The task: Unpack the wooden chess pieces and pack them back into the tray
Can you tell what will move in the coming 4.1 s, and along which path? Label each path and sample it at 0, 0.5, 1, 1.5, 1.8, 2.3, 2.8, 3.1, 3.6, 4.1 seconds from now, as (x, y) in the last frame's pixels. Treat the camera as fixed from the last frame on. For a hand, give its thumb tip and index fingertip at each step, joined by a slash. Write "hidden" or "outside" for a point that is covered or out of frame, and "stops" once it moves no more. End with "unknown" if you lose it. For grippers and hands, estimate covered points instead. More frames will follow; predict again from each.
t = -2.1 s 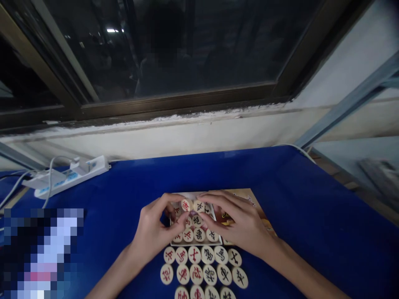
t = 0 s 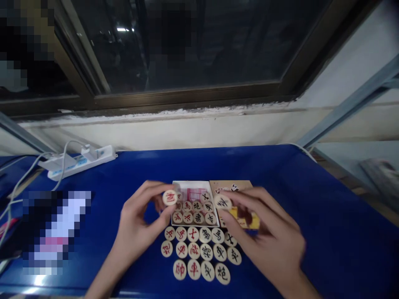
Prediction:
wooden chess piece, red elephant (相): (170, 198) (167, 232) (170, 233) stops
wooden chess piece, black soldier (卒): (223, 202) (234, 241) (232, 238) stops
wooden chess piece, red soldier (兵): (179, 195) (179, 195) (179, 195) (179, 195) (179, 195) (179, 194) (185, 192) (184, 193) (185, 188) (188, 195)
wooden chess piece, black advisor (士): (206, 196) (206, 196) (206, 196) (206, 196) (206, 196) (206, 195) (197, 191) (197, 191) (198, 187) (199, 190)
left hand: (174, 205)/(176, 191) (164, 242)/(160, 231) (168, 242)/(166, 226) (169, 240)/(168, 222) (176, 189)/(180, 194) (175, 188)/(177, 193) (179, 192)/(186, 187) (182, 194)/(185, 188) (185, 190)/(184, 185) (190, 197)/(187, 190)
right hand: (224, 210)/(222, 198) (241, 250)/(235, 234) (247, 251)/(238, 237) (237, 208)/(229, 202) (206, 187)/(209, 194) (209, 191)/(214, 200) (203, 191)/(198, 191) (200, 194)/(196, 187) (200, 191)/(197, 185) (202, 194)/(194, 182)

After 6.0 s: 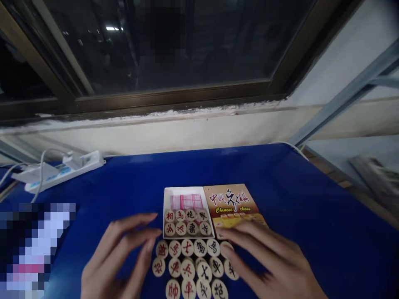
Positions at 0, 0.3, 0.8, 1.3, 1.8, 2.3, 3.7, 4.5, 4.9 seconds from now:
wooden chess piece, red horse (馬): (180, 215) (180, 215) (181, 209) (181, 206) (179, 203) (180, 206) (170, 279) (176, 273) (175, 272)
wooden chess piece, black cannon (炮): (191, 214) (191, 214) (190, 212) (191, 209) (192, 204) (192, 208) (226, 285) (217, 273) (217, 270)
right hand: (228, 243)/(215, 236) (190, 210)/(190, 211) (192, 208)/(191, 213) (191, 210)/(191, 207) (198, 207)/(191, 199) (197, 211)/(192, 203) (240, 298)/(226, 276) (223, 281)/(213, 264) (199, 204)/(197, 206)

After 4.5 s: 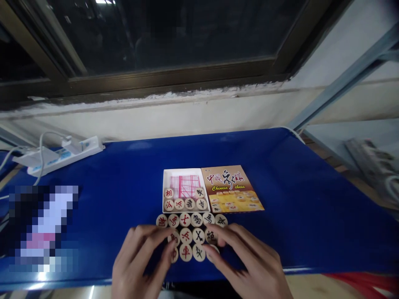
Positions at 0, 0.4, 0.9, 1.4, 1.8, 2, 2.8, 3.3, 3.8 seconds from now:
wooden chess piece, red soldier (兵): (179, 204) (179, 204) (179, 204) (178, 198) (180, 194) (178, 186) (181, 189) (179, 186) (180, 192)
wooden chess piece, black elephant (象): (190, 203) (190, 203) (189, 202) (188, 198) (190, 196) (189, 193) (193, 188) (191, 186) (193, 192)
left hand: (163, 241)/(173, 234) (172, 182)/(172, 190) (180, 203)/(185, 193) (177, 201)/(178, 193) (180, 196)/(181, 192) (178, 189)/(181, 182) (186, 194)/(183, 182) (182, 190)/(180, 178) (186, 198)/(179, 187)
right hand: (215, 241)/(207, 229) (196, 180)/(194, 182) (191, 199)/(191, 197) (190, 199)/(186, 194) (191, 197)/(190, 196) (191, 195)/(188, 191) (194, 191)/(189, 181) (194, 187)/(185, 177) (191, 201)/(191, 188)

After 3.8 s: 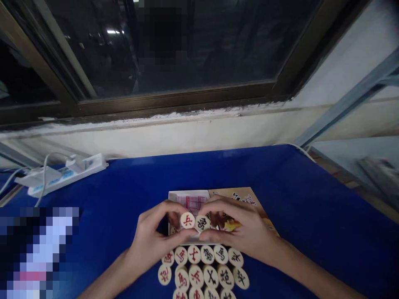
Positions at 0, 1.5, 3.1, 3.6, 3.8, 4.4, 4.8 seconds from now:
wooden chess piece, red soldier (兵): (188, 220) (183, 212) (165, 278) stops
wooden chess piece, black elephant (象): (202, 223) (207, 211) (246, 283) stops
wooden chess piece, red elephant (相): (175, 219) (175, 219) (175, 219) (175, 219) (175, 217) (178, 215) (179, 207)
wooden chess piece, black chariot (車): (208, 220) (208, 220) (208, 220) (208, 216) (208, 215) (206, 212) (201, 211)
left hand: (195, 231)/(186, 216) (187, 223)/(188, 208) unknown
right hand: (202, 239)/(201, 220) (205, 218)/(207, 208) unknown

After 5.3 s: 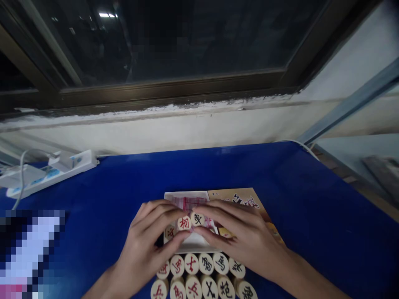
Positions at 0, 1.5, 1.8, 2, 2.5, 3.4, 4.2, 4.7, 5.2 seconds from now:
wooden chess piece, red elephant (相): (184, 223) hidden outside stops
wooden chess piece, black chariot (車): (197, 218) hidden outside stops
wooden chess piece, red soldier (兵): (170, 232) (170, 232) (170, 232) (170, 232) (171, 221) (186, 226) (183, 225) (187, 226) (177, 229)
wooden chess piece, black soldier (卒): (210, 238) (210, 238) (210, 238) (210, 238) (206, 227) (201, 224) (198, 230) (201, 230) (197, 235)

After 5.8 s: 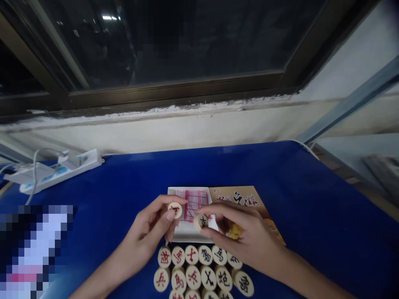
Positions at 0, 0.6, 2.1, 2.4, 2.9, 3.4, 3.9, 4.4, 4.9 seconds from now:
wooden chess piece, red soldier (兵): (175, 210) (186, 236) hidden outside stops
wooden chess piece, black soldier (卒): (201, 222) (200, 232) hidden outside stops
folded white chessboard sheet with red lines: (192, 204) (192, 204) (192, 204) (192, 204) (192, 204) (192, 206) (188, 206) (185, 201) (192, 204)
left hand: (175, 211)/(185, 205) (200, 256)/(181, 229) unknown
right hand: (204, 226)/(197, 218) (204, 247)/(200, 227) unknown

